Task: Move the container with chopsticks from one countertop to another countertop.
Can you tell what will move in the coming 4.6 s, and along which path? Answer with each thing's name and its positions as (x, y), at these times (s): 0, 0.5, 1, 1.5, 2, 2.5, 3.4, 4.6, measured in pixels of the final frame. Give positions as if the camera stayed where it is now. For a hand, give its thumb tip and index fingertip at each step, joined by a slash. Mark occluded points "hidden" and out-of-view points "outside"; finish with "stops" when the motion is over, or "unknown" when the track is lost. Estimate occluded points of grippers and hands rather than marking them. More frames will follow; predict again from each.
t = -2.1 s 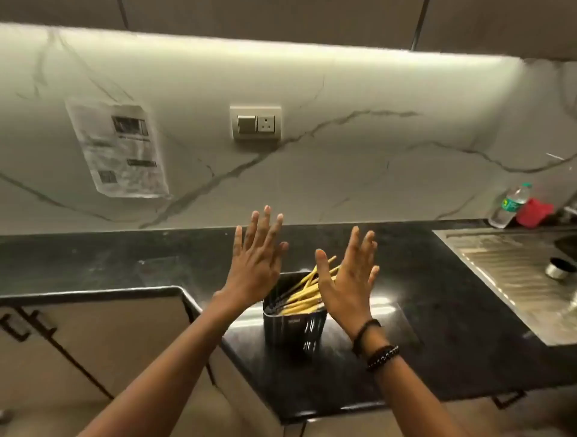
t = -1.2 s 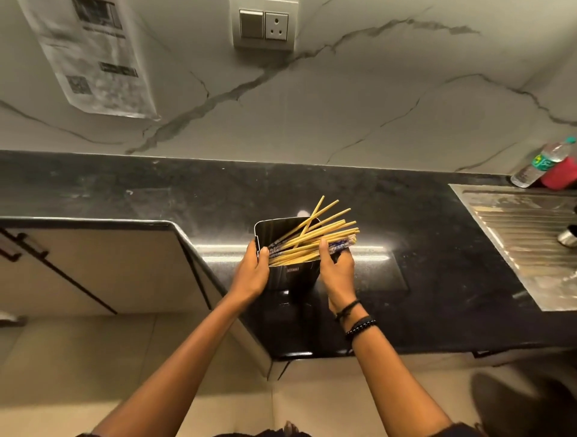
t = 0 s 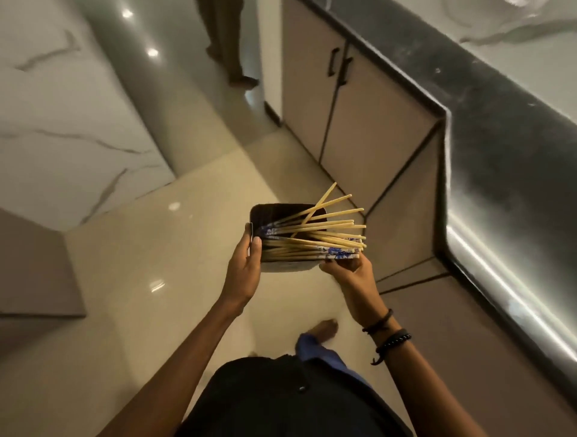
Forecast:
black plastic container: (288, 237) (131, 325) (23, 380) outside outside outside hidden hidden
large bunch of wooden chopsticks: (317, 234) (139, 316) (9, 358) outside outside outside hidden hidden
left hand: (258, 238)/(253, 220) (87, 355)/(94, 337) outside outside outside outside unknown
right hand: (325, 268)/(327, 244) (186, 315)/(168, 306) (64, 336)/(50, 332) outside outside outside unknown

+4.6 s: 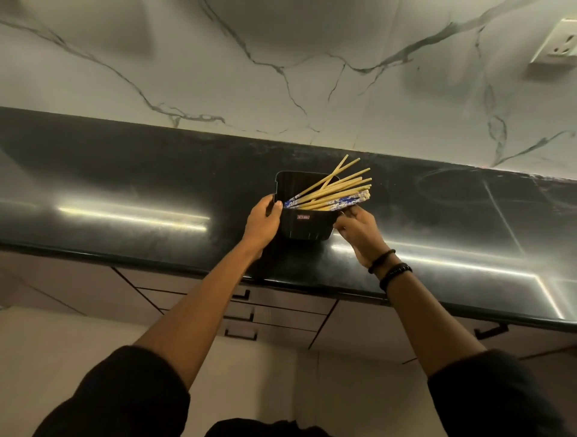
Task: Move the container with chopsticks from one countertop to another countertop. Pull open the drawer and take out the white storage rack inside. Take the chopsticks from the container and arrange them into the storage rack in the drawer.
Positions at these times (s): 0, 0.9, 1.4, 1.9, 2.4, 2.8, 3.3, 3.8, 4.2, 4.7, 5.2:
wide drawer with black handle: (236, 294) (236, 294) (230, 292) (221, 316) (205, 367) (228, 316) stops
white slotted storage rack: hidden hidden hidden (217, 348) (217, 348) (228, 321) (228, 321) (226, 326) stops
large bunch of wooden chopsticks: (332, 193) (329, 207) stops
left hand: (278, 202)/(279, 196) (215, 299)/(195, 297) (213, 285)/(206, 286) (202, 316)/(197, 314) (167, 351)/(159, 370) (198, 296)/(188, 298) (182, 313)/(179, 305) (185, 299)/(181, 288) (226, 269)/(226, 253) (237, 252)/(224, 254) (239, 251)/(232, 250)
right hand: (336, 224)/(331, 206) (264, 316)/(259, 296) (250, 306)/(248, 306) (258, 316)/(258, 305) (251, 353)/(255, 358) (263, 313)/(272, 295) (276, 317)/(281, 305) (266, 298)/(273, 298) (317, 231)/(341, 221) (339, 179)/(351, 179) (324, 197)/(336, 188)

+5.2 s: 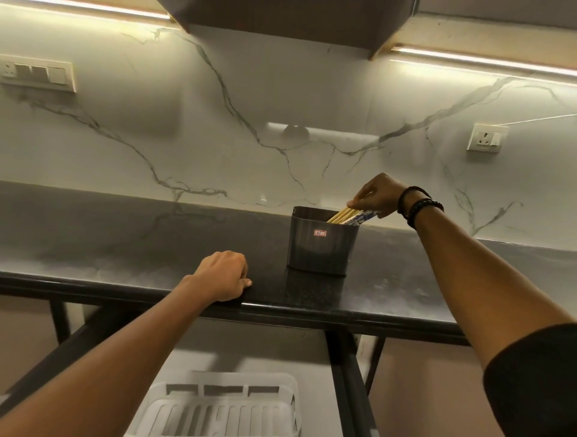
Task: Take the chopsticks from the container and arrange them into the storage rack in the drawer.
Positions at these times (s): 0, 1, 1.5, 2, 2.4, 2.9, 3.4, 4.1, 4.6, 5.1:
small bunch of wooden chopsticks with blue-patterned ends: hidden hidden hidden (340, 215) (343, 199) (304, 221) (227, 301) (247, 340) (249, 386) (252, 392)
left hand: (251, 277)/(241, 278) (247, 285)/(232, 297) (249, 292)/(235, 302) (250, 294)/(236, 303) (261, 277)/(253, 280) (263, 262)/(272, 271) (217, 286)/(230, 285) (258, 310)/(258, 324) (286, 344)/(285, 371) (284, 355)/(276, 389)
right hand: (348, 205)/(356, 203) (347, 207)/(345, 200) (345, 221)/(341, 208) (348, 204)/(343, 192) (365, 173)/(368, 165) (352, 216)/(356, 206) (283, 331)/(287, 317) (304, 336)/(316, 305) (302, 340)/(306, 311) (305, 349)/(303, 320)

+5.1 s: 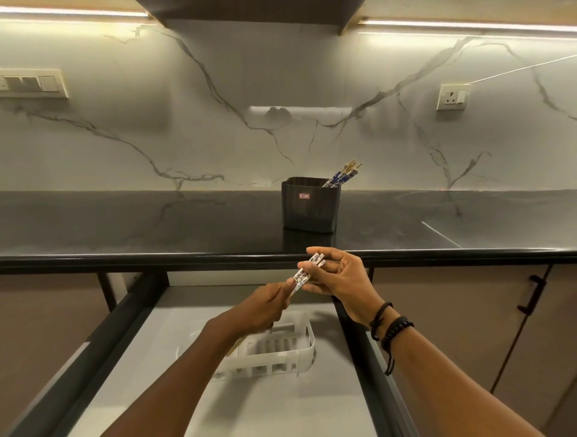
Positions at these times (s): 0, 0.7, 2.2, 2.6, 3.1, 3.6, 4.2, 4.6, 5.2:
small bunch of wooden chopsticks with blue-patterned ends: (275, 305) (269, 259) (261, 258) (264, 253) (261, 250) (261, 259) (258, 307) (250, 317) (255, 345)
left hand: (295, 279)/(292, 304) (266, 250)/(279, 251) (261, 250)/(272, 250) (238, 243)/(244, 238) (232, 243)/(239, 239) (234, 250)/(240, 247) (200, 283)/(199, 288) (202, 315)/(199, 321) (202, 313)/(195, 318)
right hand: (309, 267)/(306, 252) (323, 253)/(318, 247) (314, 262)/(309, 252) (320, 262)/(313, 254) (328, 247)/(312, 239) (312, 267)/(306, 255) (311, 300)/(307, 296) (297, 310)/(293, 308) (291, 329)/(288, 324)

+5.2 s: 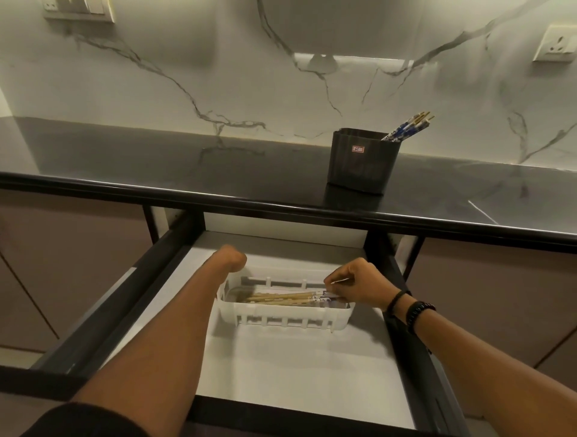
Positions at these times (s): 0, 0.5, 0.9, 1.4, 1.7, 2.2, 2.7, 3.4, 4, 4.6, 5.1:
small bunch of wooden chopsticks with blue-patterned ends: hidden hidden hidden hidden hidden hidden (402, 123) (414, 121) (422, 117) (459, 93) (459, 82)
left hand: (240, 258)/(232, 262) (247, 257)/(238, 258) (248, 257)/(240, 260) (289, 226)/(286, 227) (316, 195)/(311, 181) (321, 206)/(307, 210) (319, 204)/(306, 213) (326, 211)/(313, 214) (358, 184)/(348, 181) (390, 152)/(382, 148) (390, 135)/(378, 129)
right hand: (328, 286)/(325, 282) (331, 290)/(322, 288) (329, 291)/(322, 287) (341, 254)/(339, 246) (378, 185)/(378, 178) (415, 127)/(434, 115) (404, 122)/(415, 118) (427, 109)/(435, 105) (437, 94)/(445, 84) (514, 32)/(523, 22) (547, 12)/(551, 4)

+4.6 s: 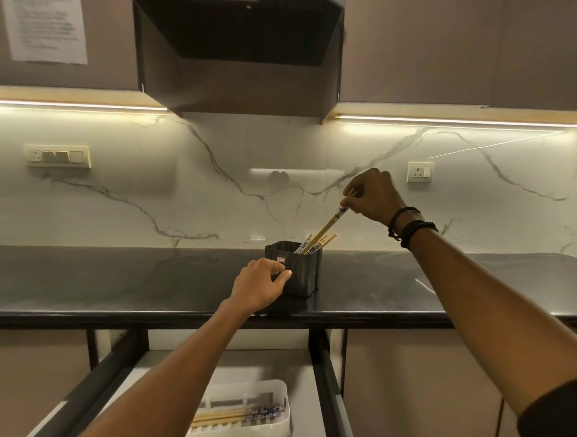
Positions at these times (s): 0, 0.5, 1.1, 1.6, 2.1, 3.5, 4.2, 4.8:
small bunch of wooden chopsticks with blue-patterned ends: (325, 230) (314, 229) (263, 274) (243, 320) (247, 319) (240, 313) (236, 312) (231, 314)
left hand: (290, 269)/(288, 265) (285, 260)/(280, 254) (245, 277)/(259, 281) (230, 313)/(241, 312) (247, 309)/(253, 311) (231, 310)/(237, 307) (225, 309)/(232, 304) (222, 307)/(230, 304)
right hand: (342, 199)/(347, 192) (344, 197)/(349, 191) (307, 270)/(310, 263) (289, 323)/(289, 318) (260, 299)/(266, 287) (295, 304)/(293, 298) (297, 297)/(288, 296) (290, 297)/(281, 299)

